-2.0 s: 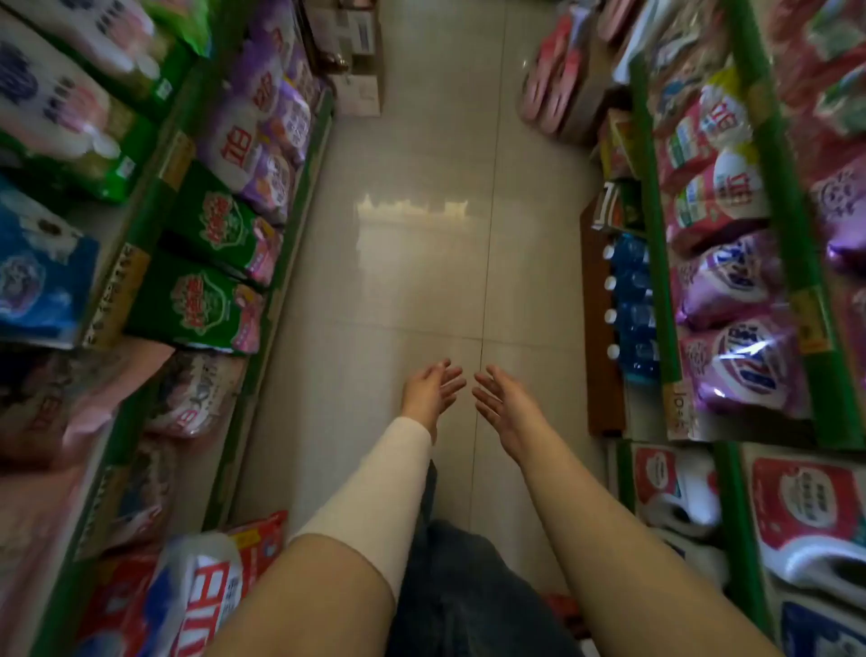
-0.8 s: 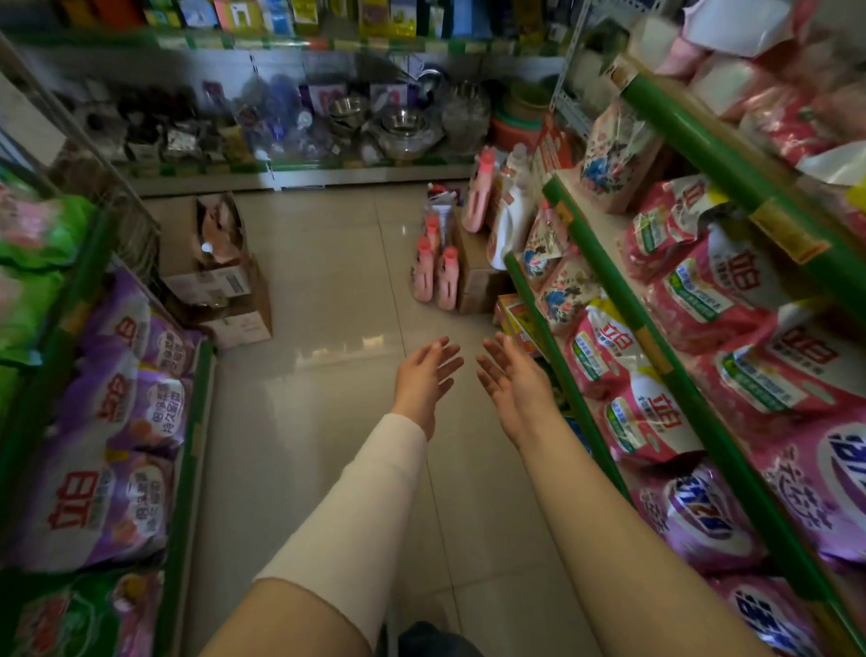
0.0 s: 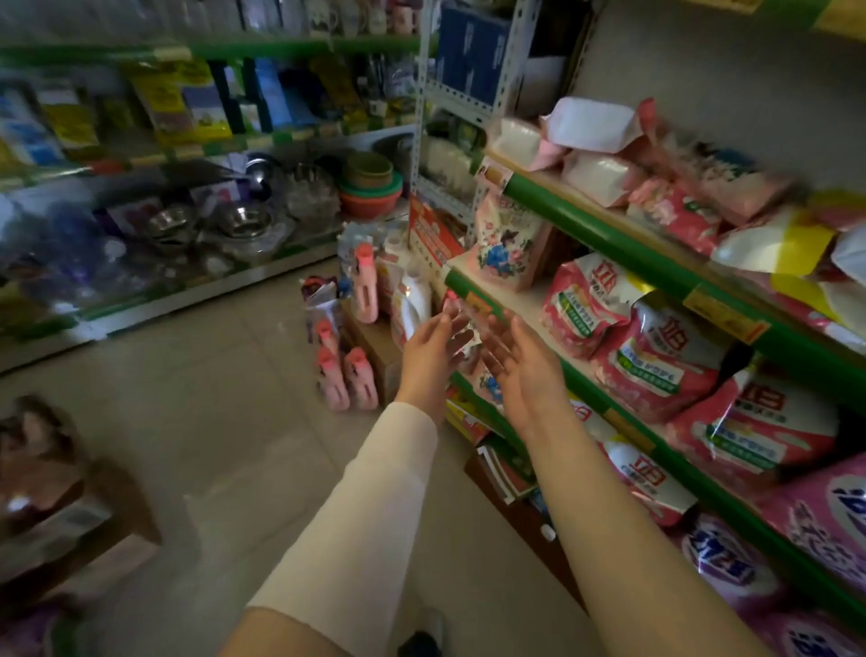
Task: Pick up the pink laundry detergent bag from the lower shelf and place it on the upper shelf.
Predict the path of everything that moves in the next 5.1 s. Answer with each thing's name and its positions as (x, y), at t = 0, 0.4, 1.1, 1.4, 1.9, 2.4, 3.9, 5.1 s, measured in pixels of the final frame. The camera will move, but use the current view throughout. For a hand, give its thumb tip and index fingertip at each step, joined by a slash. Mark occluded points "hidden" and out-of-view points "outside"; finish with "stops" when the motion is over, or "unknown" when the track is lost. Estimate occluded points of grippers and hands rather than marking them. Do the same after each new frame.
pink floral laundry detergent pouch: (598, 125) (598, 125) (598, 125) (598, 125) (586, 122) (576, 122) (567, 125) (559, 120)
left hand: (449, 317)/(463, 310) (525, 223)/(540, 219) (530, 86)/(532, 89) (542, 78)/(542, 85) (566, 82)/(557, 92) (561, 88)/(547, 91) (557, 100)/(532, 74) (546, 86)/(541, 92)
right hand: (510, 316)/(496, 311) (596, 217)/(584, 208) (645, 102)/(643, 125) (640, 52)/(645, 107) (642, 91)/(639, 144) (628, 74)/(624, 135) (597, 81)/(588, 104) (583, 96)/(587, 107)

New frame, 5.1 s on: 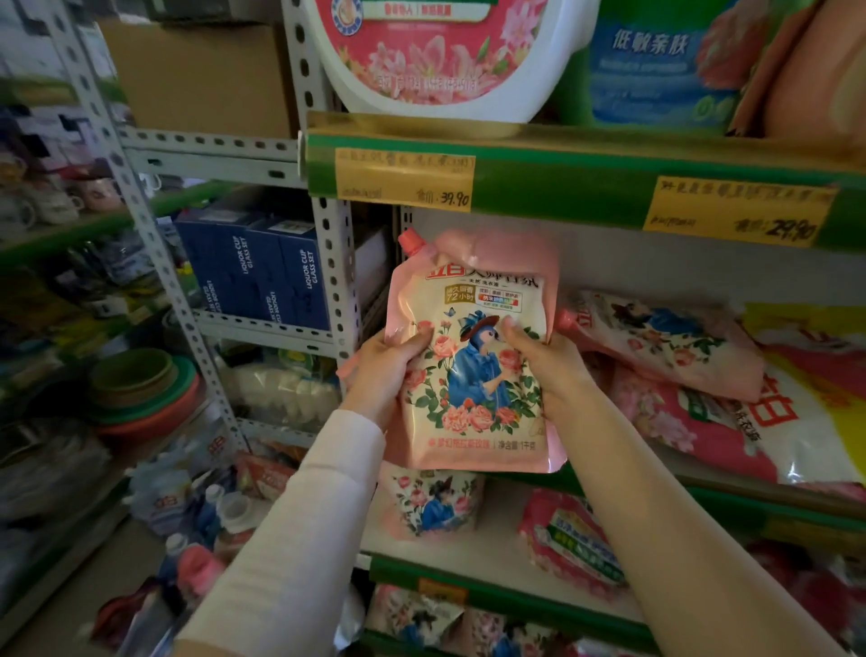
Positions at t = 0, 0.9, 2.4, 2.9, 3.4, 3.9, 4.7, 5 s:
pink floral laundry detergent pouch: (474, 359) (403, 491) hidden hidden hidden hidden hidden hidden
left hand: (439, 328)/(436, 338) (357, 503)/(350, 507) unknown
right hand: (495, 322)/(497, 325) (415, 458)/(411, 445) unknown

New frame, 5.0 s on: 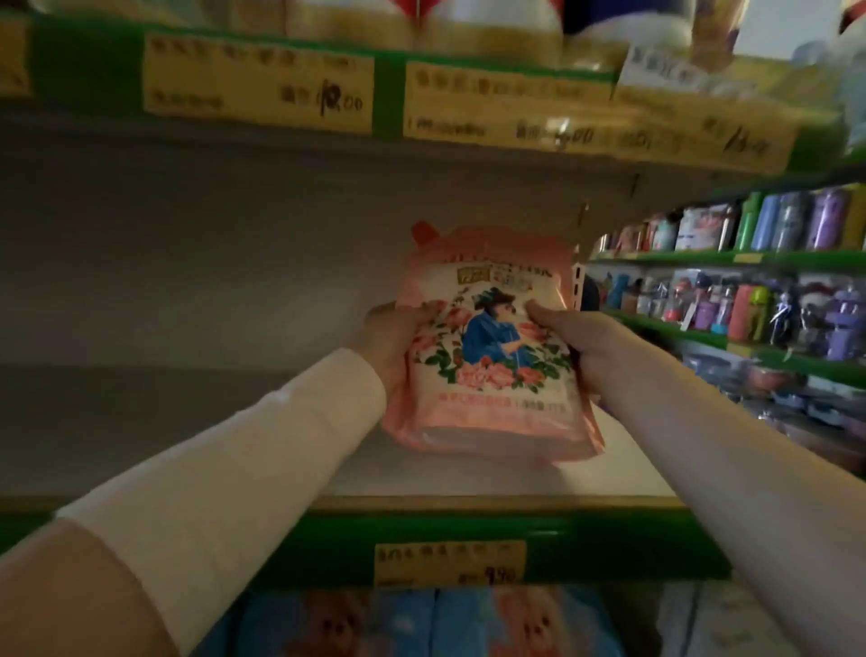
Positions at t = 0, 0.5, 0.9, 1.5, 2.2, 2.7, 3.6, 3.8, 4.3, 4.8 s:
pink floral laundry detergent pouch: (492, 345) (494, 310) (491, 301) (491, 296) (491, 298) (491, 296) (485, 313) (485, 313) (485, 313) hidden
left hand: (445, 309)/(447, 312) (453, 290)/(460, 289) (454, 286)/(459, 283) (454, 286)/(457, 285) (458, 286)/(455, 284) (459, 284)/(456, 283) (511, 309)/(515, 333) (567, 346)/(560, 365) unknown
right hand: (515, 302)/(515, 325) (519, 286)/(519, 293) (520, 283)/(519, 281) (515, 281)/(514, 280) (517, 280)/(519, 298) (517, 283)/(522, 300) (572, 304)/(599, 338) (635, 348)/(650, 377) unknown

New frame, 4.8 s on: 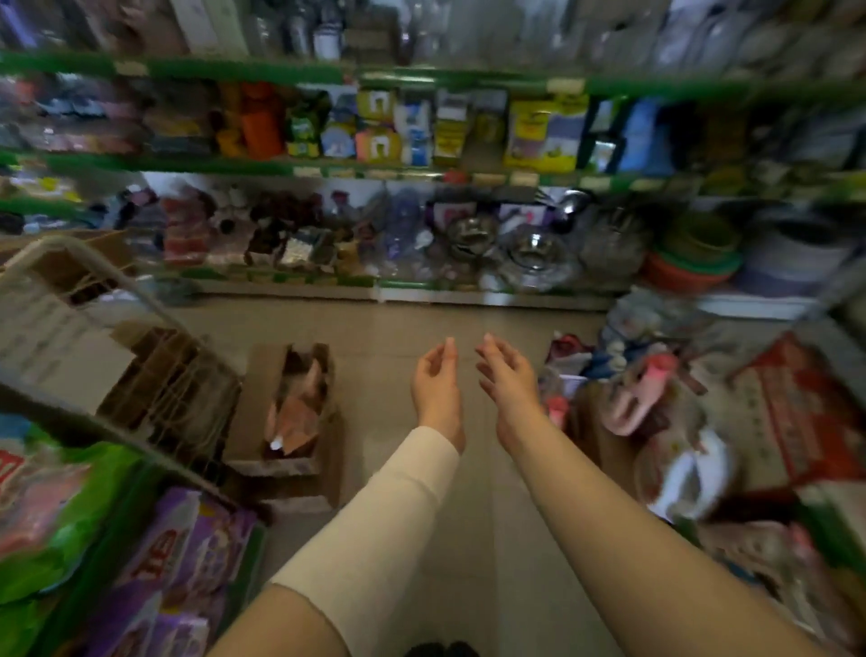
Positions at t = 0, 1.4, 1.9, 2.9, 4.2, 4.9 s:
left hand: (453, 343)/(449, 345) outside outside outside outside outside
right hand: (480, 341)/(484, 342) outside outside outside outside outside

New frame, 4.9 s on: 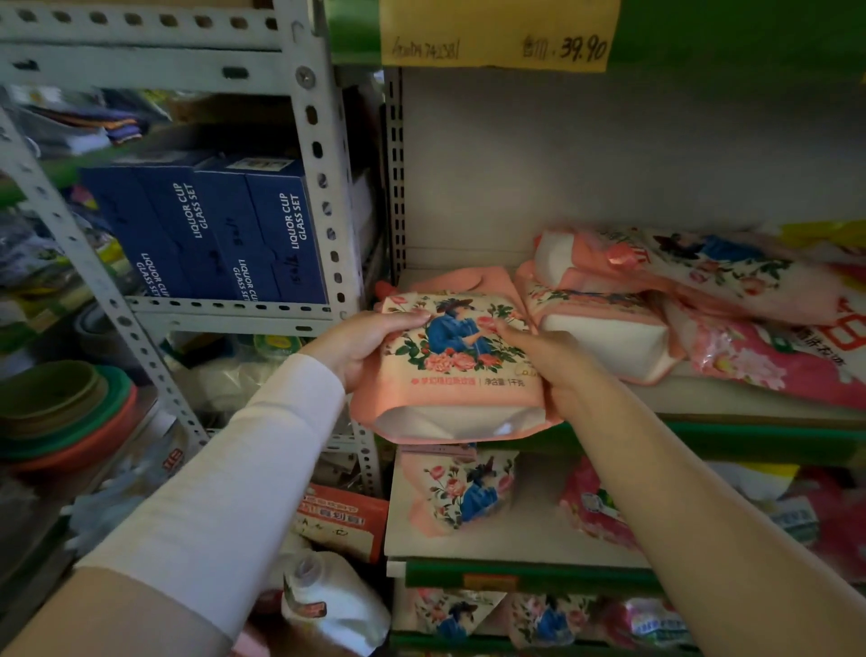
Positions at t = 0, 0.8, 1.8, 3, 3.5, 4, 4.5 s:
pink floral laundry detergent pouch: (456, 359) (458, 312) (472, 314) outside outside hidden hidden
left hand: (433, 327)/(433, 334) (428, 291)/(410, 261) (438, 293)/(415, 264) outside unknown
right hand: (488, 324)/(496, 338) (486, 289)/(499, 282) (508, 281)/(516, 289) outside outside unknown

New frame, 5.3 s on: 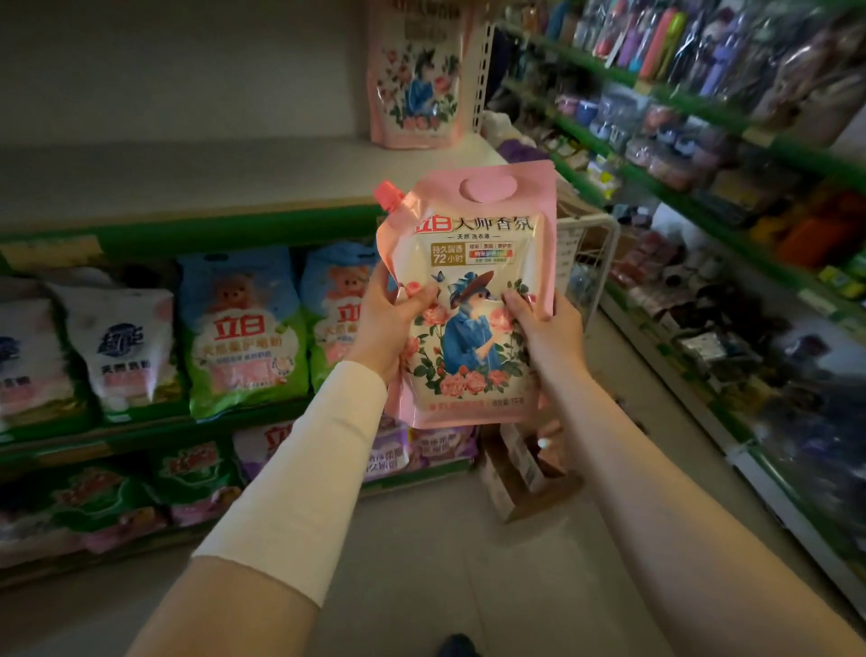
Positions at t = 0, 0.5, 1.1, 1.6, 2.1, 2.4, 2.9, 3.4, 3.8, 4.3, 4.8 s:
pink floral laundry detergent pouch: (472, 298) (462, 163) (438, 103) (422, 89) (423, 85) (424, 87) (424, 86) (424, 90) stops
left hand: (437, 286)/(416, 255) (436, 144)/(419, 125) (412, 76)/(409, 71) (402, 68)/(392, 44) (404, 64)/(392, 36) (415, 95)/(406, 64) (413, 94)/(400, 62) (410, 84)/(401, 77) (407, 84)/(389, 94) (456, 150)/(448, 151) (599, 324)/(595, 319)
right hand: (505, 287)/(518, 289) (487, 137)/(496, 147) (456, 66)/(465, 83) (444, 68)/(451, 72) (442, 66)/(448, 70) (443, 68)/(449, 79) (443, 70)/(449, 76) (456, 69)/(479, 79) (471, 65)/(518, 91) (480, 145)/(505, 154) (621, 321)/(633, 334)

